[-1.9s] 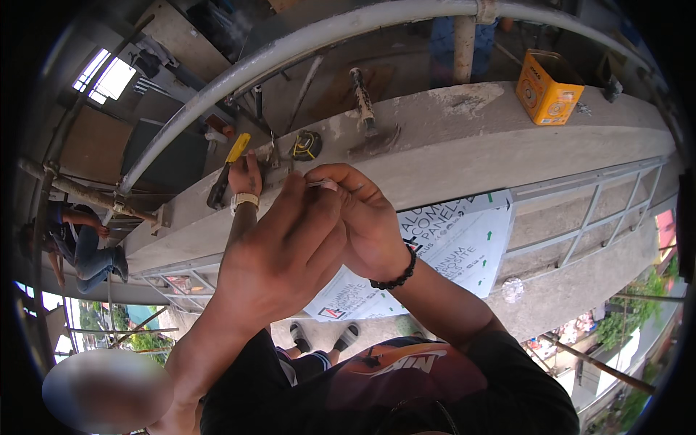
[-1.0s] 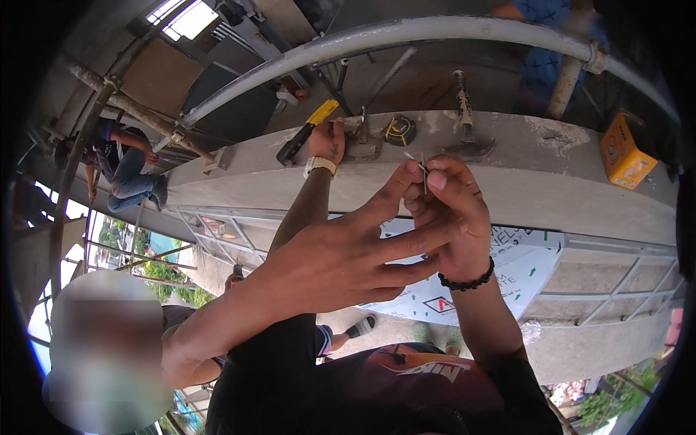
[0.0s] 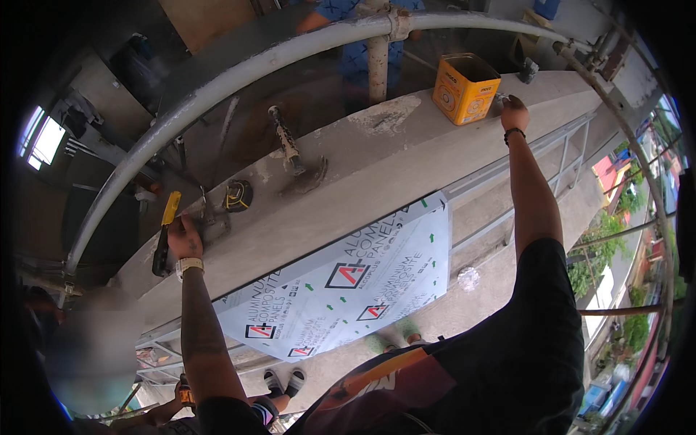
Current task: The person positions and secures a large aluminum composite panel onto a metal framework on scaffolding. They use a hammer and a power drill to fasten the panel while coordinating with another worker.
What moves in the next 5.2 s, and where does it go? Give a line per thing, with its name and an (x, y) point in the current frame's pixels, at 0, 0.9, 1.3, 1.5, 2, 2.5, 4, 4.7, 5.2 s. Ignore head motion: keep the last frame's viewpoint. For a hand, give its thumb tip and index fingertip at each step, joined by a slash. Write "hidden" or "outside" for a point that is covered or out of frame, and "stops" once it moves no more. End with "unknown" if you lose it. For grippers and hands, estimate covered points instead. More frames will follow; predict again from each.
left hand: (184, 212)/(187, 220) (189, 207)/(190, 215) (188, 210)/(189, 214) (190, 206)/(193, 213) (193, 204)/(195, 207) (189, 211)/(191, 218) stops
right hand: (506, 100)/(509, 95) (291, 3)/outside (285, 9)/(298, 7) outside outside (275, 17)/(303, 20) (276, 19)/(299, 21) (279, 16)/(301, 17) outside

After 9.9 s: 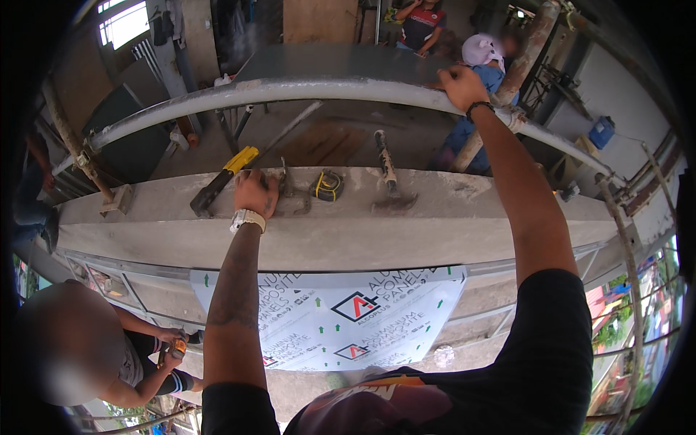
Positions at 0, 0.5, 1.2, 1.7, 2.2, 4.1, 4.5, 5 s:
left hand: (271, 178)/(263, 178) (271, 178)/(262, 179) (270, 178)/(261, 178) (274, 180)/(263, 179) (274, 181)/(264, 177) (287, 175)/(275, 173) (285, 174)/(273, 170) (277, 179)/(265, 177)
right hand: (441, 73)/(446, 76) (442, 73)/(447, 75) (442, 72)/(447, 74) (443, 73)/(447, 77) (443, 73)/(447, 74) (467, 65)/(469, 60) (470, 64)/(472, 59) (442, 71)/(447, 73)

